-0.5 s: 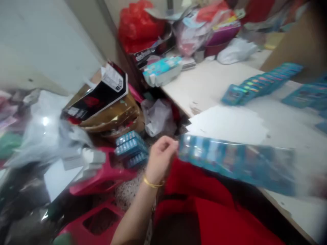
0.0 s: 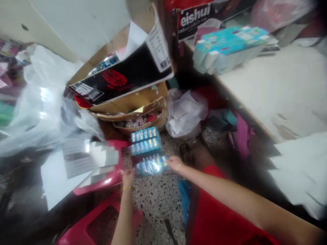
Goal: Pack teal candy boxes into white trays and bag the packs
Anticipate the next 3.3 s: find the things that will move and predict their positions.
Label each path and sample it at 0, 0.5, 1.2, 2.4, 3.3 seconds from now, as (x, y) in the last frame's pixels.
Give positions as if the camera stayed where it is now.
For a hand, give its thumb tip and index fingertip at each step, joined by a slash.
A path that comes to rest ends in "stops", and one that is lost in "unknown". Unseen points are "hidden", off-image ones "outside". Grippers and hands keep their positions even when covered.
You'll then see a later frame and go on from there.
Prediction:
bagged pack of teal candy boxes: (152, 165) (149, 153) hidden hidden hidden
left hand: (137, 164)/(135, 171) (139, 155)/(136, 156) outside unknown
right hand: (167, 162)/(169, 167) (160, 167)/(160, 166) outside unknown

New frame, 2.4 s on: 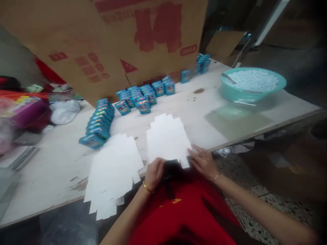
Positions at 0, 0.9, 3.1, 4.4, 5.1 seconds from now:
white and teal folding cardboard tray: (168, 140) (169, 142) (164, 134) (172, 135) (168, 138)
left hand: (163, 163)/(166, 164) (158, 162)/(160, 161) (170, 154)/(158, 145) (172, 139)/(168, 140) (170, 148)/(166, 149)
right hand: (191, 159)/(188, 149) (191, 156)/(185, 156) (174, 156)/(168, 152) (185, 141)/(180, 134) (179, 148)/(181, 148)

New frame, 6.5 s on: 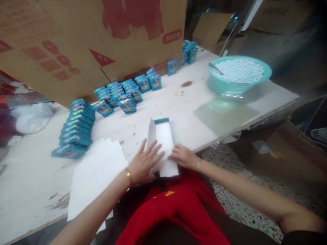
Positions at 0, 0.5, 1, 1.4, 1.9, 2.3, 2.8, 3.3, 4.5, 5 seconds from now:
white and teal folding cardboard tray: (164, 145) (161, 141) (160, 137) (161, 138) (161, 142) (164, 138) (162, 140) (168, 121) (167, 110) (167, 110)
bunch of three teal candy boxes: (154, 79) (154, 79) (154, 79) (154, 79) (154, 79) (154, 79) (154, 79) (154, 79) (161, 89) (168, 103)
left hand: (159, 175)/(167, 156) (163, 158)/(161, 159) unknown
right hand: (173, 158)/(170, 158) (176, 162)/(169, 157) (170, 151)/(168, 143) (169, 156)/(166, 156) (178, 152)/(178, 155) (173, 147)/(170, 140) (171, 144)/(172, 146) (171, 127)/(184, 114) (174, 110)/(175, 96) (175, 110)/(175, 95)

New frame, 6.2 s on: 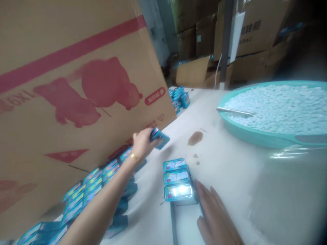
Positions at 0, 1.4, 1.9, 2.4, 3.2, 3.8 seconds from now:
white and teal folding cardboard tray: (185, 212) outside outside outside outside hidden
right hand: (206, 214)/(199, 186) outside outside outside outside outside/(286, 239)

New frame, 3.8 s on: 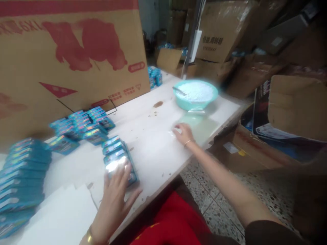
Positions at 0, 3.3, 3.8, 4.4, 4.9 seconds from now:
white and teal folding cardboard tray: (121, 165) (120, 166) (128, 166) (122, 236) (138, 215)
bunch of three teal candy boxes: (114, 148) (113, 150) (123, 148) (130, 196) (144, 184)
bunch of three teal candy boxes: (122, 171) (123, 173) (131, 173) outside (133, 236)
clear plastic bag: (166, 140) (148, 151) (154, 149) (154, 155) (155, 152)
left hand: (139, 190)/(132, 166) (102, 164)/(119, 160) (119, 160)/(120, 158) (114, 224)/(123, 205) (133, 203)/(140, 186)
right hand: (172, 133)/(172, 131) (141, 169)/(134, 164) (145, 169)/(137, 166) (148, 170)/(147, 172) (150, 163)/(145, 161)

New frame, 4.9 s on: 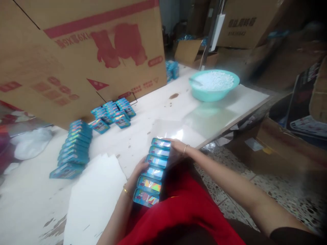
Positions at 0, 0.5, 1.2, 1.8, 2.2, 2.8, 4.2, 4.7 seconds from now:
white and teal folding cardboard tray: (153, 173) (158, 168) (151, 161) stops
bunch of three teal candy boxes: (159, 152) (162, 148) (153, 142) stops
bunch of three teal candy boxes: (150, 186) (155, 179) (150, 174) stops
clear plastic bag: (169, 134) (172, 132) (166, 129) (162, 124) (161, 127) (157, 129) (155, 132) (154, 132)
left hand: (150, 163)/(155, 156) (155, 157)/(157, 150) (152, 137)/(153, 139) (152, 136)/(149, 141) (149, 138)/(146, 145) (146, 144)/(144, 150) (144, 146)/(142, 153) (143, 150)/(142, 155)
right hand: (164, 142)/(160, 141) (174, 145)/(172, 143) (173, 139)/(173, 142) (171, 138)/(170, 142) (166, 140)/(167, 144) (162, 144)/(162, 145) (164, 148)/(167, 148) (165, 144)/(167, 148)

